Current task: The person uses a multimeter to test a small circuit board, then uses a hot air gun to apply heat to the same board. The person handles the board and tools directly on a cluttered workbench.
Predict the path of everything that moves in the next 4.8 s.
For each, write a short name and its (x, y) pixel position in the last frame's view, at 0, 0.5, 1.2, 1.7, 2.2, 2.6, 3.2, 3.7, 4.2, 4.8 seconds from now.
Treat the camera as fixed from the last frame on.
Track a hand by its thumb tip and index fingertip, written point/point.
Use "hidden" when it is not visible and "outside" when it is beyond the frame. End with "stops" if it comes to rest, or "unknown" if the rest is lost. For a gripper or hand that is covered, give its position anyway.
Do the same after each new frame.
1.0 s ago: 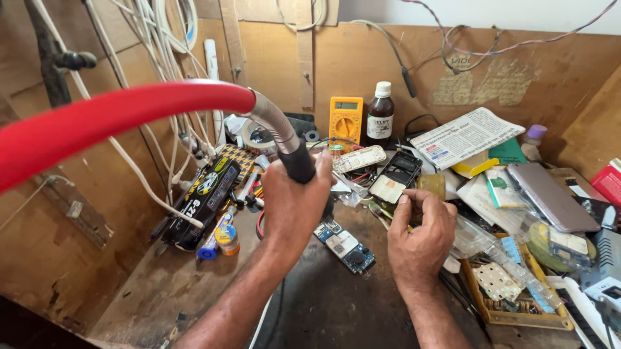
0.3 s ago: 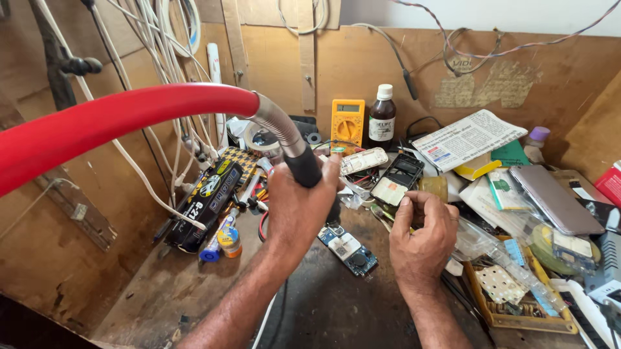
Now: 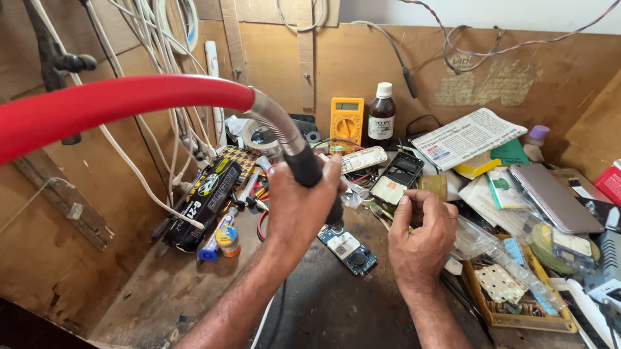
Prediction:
hot air gun with black handle and red hose: (305, 168) (298, 164) (305, 166) (295, 161) (292, 160) (299, 166) (300, 167) (293, 166) stops
left hand: (336, 155)/(337, 178) (331, 156)/(332, 175) (334, 154)/(334, 175) (328, 151)/(330, 171) (325, 152)/(327, 171) (330, 154)/(332, 171) (328, 155)/(331, 173) (327, 155)/(330, 176) stops

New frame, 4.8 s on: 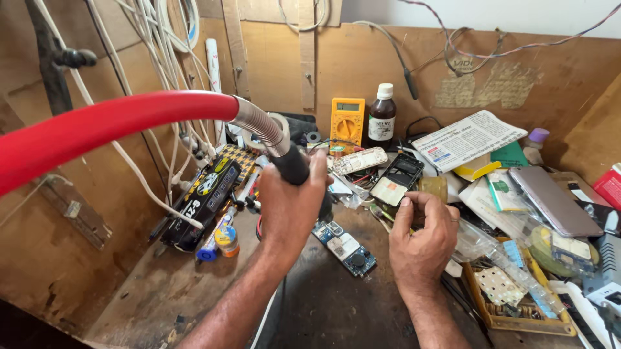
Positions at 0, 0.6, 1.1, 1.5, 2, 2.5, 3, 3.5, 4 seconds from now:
hot air gun with black handle and red hose: (292, 167) (298, 169) (293, 163) (294, 168) (291, 167) (297, 165) (278, 167) (280, 164) (297, 168)
left hand: (324, 157)/(327, 178) (329, 160)/(332, 179) (323, 155)/(324, 176) (325, 157)/(327, 174) (325, 157)/(328, 180) (330, 159)/(332, 175) (312, 158)/(315, 178) (313, 155)/(315, 173) (328, 158)/(331, 180)

